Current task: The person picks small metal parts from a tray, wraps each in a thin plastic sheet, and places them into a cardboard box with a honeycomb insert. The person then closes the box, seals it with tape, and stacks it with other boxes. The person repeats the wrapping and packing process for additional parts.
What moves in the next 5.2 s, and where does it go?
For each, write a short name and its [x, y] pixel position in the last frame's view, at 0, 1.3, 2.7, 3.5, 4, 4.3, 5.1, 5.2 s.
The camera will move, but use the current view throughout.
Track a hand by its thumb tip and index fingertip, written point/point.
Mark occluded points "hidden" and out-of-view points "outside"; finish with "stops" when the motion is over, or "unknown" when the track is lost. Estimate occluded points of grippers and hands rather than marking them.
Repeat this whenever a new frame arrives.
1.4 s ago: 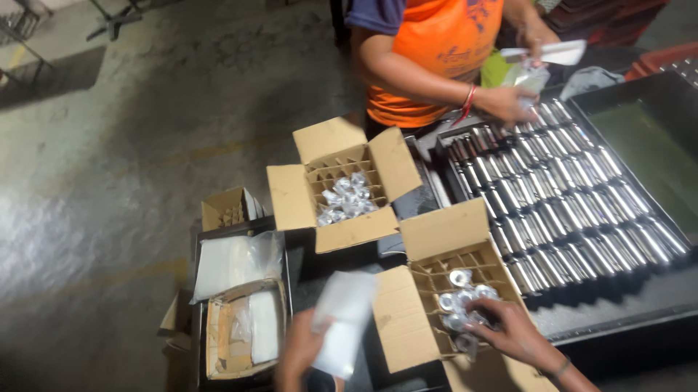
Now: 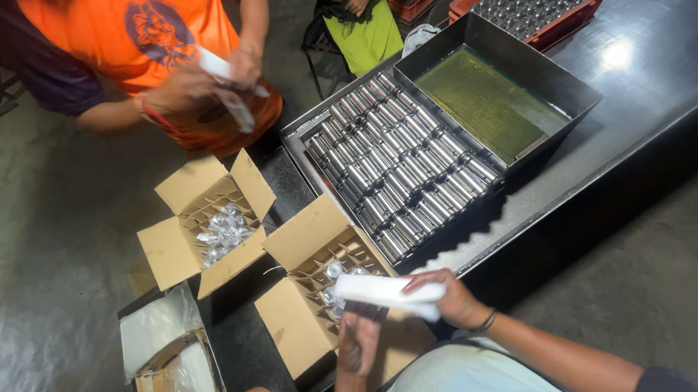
stack of white plastic sheets: [387, 294] [383, 322] [361, 286] [369, 291] [357, 344] [349, 381] [346, 357] [358, 351]
shiny steel cylinder: hidden hidden [425, 218] [406, 274] [402, 321] [344, 328] hidden hidden
clear plastic sheet: hidden [387, 287] [381, 277] [378, 267] [396, 320] [344, 328] hidden hidden
left hand: [349, 306]/[353, 285] [366, 302]/[369, 292] [372, 280]/[368, 280] [373, 296]/[371, 283] [347, 314]/[352, 310] [324, 353]/[332, 359] [323, 349]/[330, 330] [332, 335]/[333, 322]
right hand: [409, 311]/[397, 294] [392, 273]/[393, 276] [413, 228]/[423, 209] [411, 259]/[411, 278] [386, 304]/[376, 309] [346, 325]/[337, 316] [339, 333]/[338, 326] [347, 314]/[351, 315]

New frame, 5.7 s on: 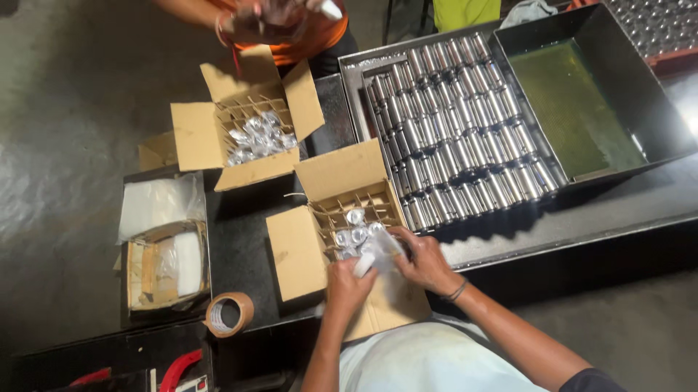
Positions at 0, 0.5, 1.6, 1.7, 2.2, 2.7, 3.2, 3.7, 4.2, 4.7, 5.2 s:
stack of white plastic sheets: [364, 265] [362, 281] [375, 270] [366, 264] [323, 330] [328, 330] [334, 298] [326, 262] [338, 249] [332, 279] [331, 313]
shiny steel cylinder: hidden hidden [394, 240] [385, 249] [368, 297] [331, 255] hidden hidden hidden hidden [335, 254]
clear plastic sheet: [383, 248] [384, 282] [363, 242] [361, 240] [369, 303] [331, 255] hidden hidden hidden hidden [335, 254]
shiny steel cylinder: hidden hidden hidden hidden hidden hidden [409, 215] [406, 184] [400, 210] [356, 265] [326, 233]
clear plastic sheet: hidden hidden hidden hidden hidden hidden [354, 263] [345, 258] [348, 239] [353, 264] [327, 232]
left hand: [373, 264]/[361, 263] [379, 258]/[381, 261] [376, 267]/[376, 259] [379, 262]/[378, 258] [323, 293]/[327, 300] [321, 303]/[326, 295] [331, 270]/[333, 262] [338, 262]/[333, 266] [350, 242]/[346, 246] [315, 246]/[323, 251] [317, 276]/[320, 283]
right hand: [396, 257]/[388, 228] [377, 280]/[356, 240] [409, 239]/[402, 246] [396, 255]/[393, 248] [373, 297]/[363, 292] [336, 259]/[331, 244] [353, 259]/[358, 260] [394, 213]/[409, 189] [414, 206]/[406, 216] [351, 249]/[342, 251] [324, 249]/[319, 234]

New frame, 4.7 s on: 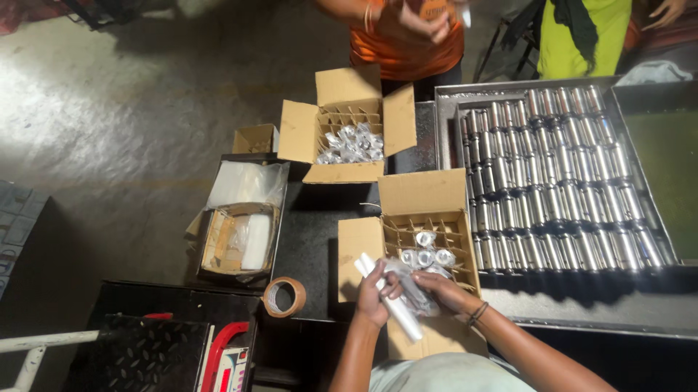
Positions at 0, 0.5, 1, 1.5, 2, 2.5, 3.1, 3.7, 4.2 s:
stack of white plastic sheets: [388, 296] [378, 330] [384, 300] [400, 285] [400, 275] [396, 270] [380, 274] [375, 278] [391, 285]
shiny steel cylinder: [416, 290] [391, 250] stops
clear plastic sheet: [412, 287] [391, 250] stops
left hand: [379, 261]/[386, 267] [372, 289]/[374, 298] [367, 273]/[375, 269] [402, 271]/[403, 272] [384, 259]/[385, 268] [390, 270]/[375, 261] [373, 254]/[371, 255] [362, 253]/[362, 250] [396, 263]/[404, 259]
right hand: [413, 272]/[402, 272] [386, 265]/[383, 249] [391, 293]/[391, 287] [403, 262]/[407, 274] [399, 244]/[405, 267] [407, 290]/[404, 297] [399, 287]/[404, 287] [404, 297]/[407, 293] [408, 295]/[413, 281]

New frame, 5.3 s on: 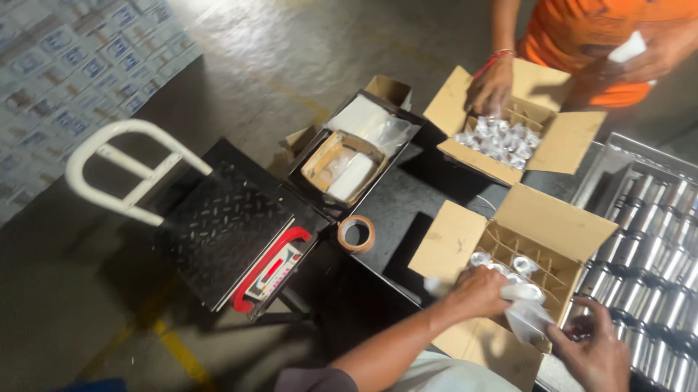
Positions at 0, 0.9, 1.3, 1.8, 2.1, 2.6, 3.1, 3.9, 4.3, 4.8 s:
stack of white plastic sheets: [515, 292] [511, 288] [509, 308] [433, 299] [426, 308] [413, 315] [422, 317] [480, 319] [493, 301] [489, 293]
shiny steel cylinder: hidden [600, 339] [530, 307] [493, 245] [483, 242] [490, 237] [484, 236] [488, 256] stops
clear plastic sheet: [528, 320] [532, 303] [520, 287] [478, 238] [473, 244] [484, 238] [484, 236] [488, 256] stops
left hand: [522, 306]/[513, 298] [526, 296]/[521, 291] [515, 317]/[517, 315] [444, 262]/[442, 276] [438, 272]/[433, 285] [423, 279]/[419, 290] [430, 293]/[434, 292] [481, 287]/[489, 285] [505, 309]/[500, 301] [504, 302]/[493, 301]
right hand: [556, 330]/[579, 312] [617, 348]/[587, 347] [537, 329]/[544, 312] [488, 250]/[486, 237] [477, 253]/[474, 233] [477, 241]/[484, 230] [476, 241]/[480, 233] [500, 305]/[502, 305] [509, 328]/[520, 314] [656, 332]/outside

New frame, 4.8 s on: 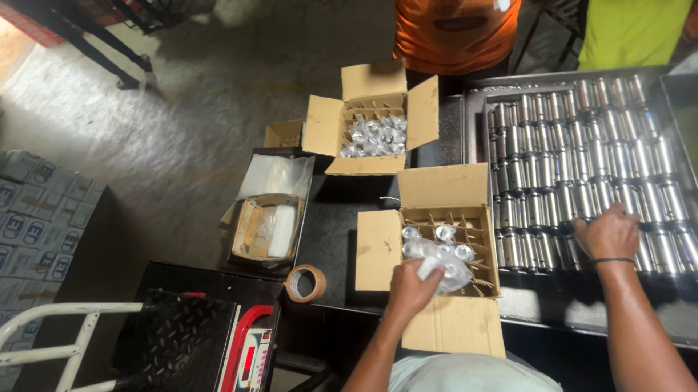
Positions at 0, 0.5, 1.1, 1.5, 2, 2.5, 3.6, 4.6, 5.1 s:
stack of white plastic sheets: [428, 268] [448, 270] [428, 298] [369, 320] [385, 320] [374, 314] [422, 284] [425, 281] [439, 290]
shiny steel cylinder: hidden [579, 198] [451, 267] [430, 242] [409, 218] stops
clear plastic sheet: [449, 269] [469, 268] [444, 277] [421, 238] [409, 218] stops
shiny steel cylinder: hidden hidden hidden hidden hidden hidden hidden [605, 263] [476, 273]
clear plastic sheet: hidden hidden hidden hidden hidden hidden [462, 289] [453, 271] [446, 258]
left hand: [441, 269]/[435, 272] [463, 271]/[457, 273] [432, 263]/[439, 265] [365, 278]/[369, 290] [380, 279]/[379, 288] [378, 288]/[381, 280] [447, 292]/[444, 295] [434, 282]/[427, 271] [451, 288]/[451, 283]
right hand: [572, 218]/[626, 203] [562, 206]/[587, 221] [458, 275]/[454, 266] [429, 258]/[435, 237] [399, 222]/[409, 211] [404, 262]/[407, 254] [460, 298]/[452, 265] [590, 269]/[609, 282] [495, 280]/[484, 292]

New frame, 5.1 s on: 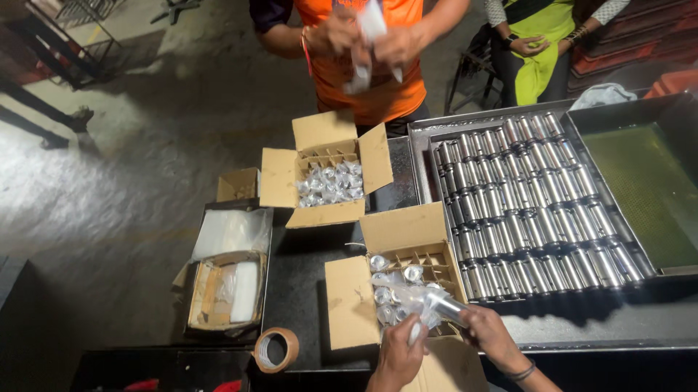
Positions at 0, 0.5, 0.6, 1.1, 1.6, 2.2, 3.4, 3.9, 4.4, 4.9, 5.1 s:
stack of white plastic sheets: [414, 332] [418, 339] [408, 344] [381, 378] [392, 363] [401, 356] [439, 322] [390, 348] [370, 380] [393, 362] [390, 349]
shiny steel cylinder: [447, 308] [430, 306] [433, 331] [419, 256] [393, 258] stops
clear plastic sheet: [417, 301] [425, 307] [430, 330] [414, 251] [393, 258] stops
shiny steel cylinder: hidden hidden hidden hidden hidden hidden hidden [427, 345] [403, 279] [396, 280] [396, 280]
clear plastic sheet: hidden hidden hidden hidden hidden [427, 316] [404, 316] [424, 354] [406, 283] [396, 280] [396, 280]
left hand: [426, 329]/[425, 322] [427, 308]/[431, 310] [408, 304]/[410, 305] [369, 333]/[367, 338] [391, 339]/[399, 331] [405, 313]/[408, 309] [435, 316]/[438, 318] [407, 334]/[413, 344] [370, 343]/[369, 347] [374, 334]/[379, 322] [395, 313]/[401, 308]
right hand: [465, 310]/[456, 325] [443, 310]/[436, 295] [432, 316]/[420, 317] [408, 264]/[416, 246] [385, 252]/[394, 247] [428, 304]/[430, 308] [448, 321]/[436, 301] [429, 352]/[417, 345] [402, 286]/[405, 274] [391, 338]/[393, 331] [422, 307]/[424, 313]

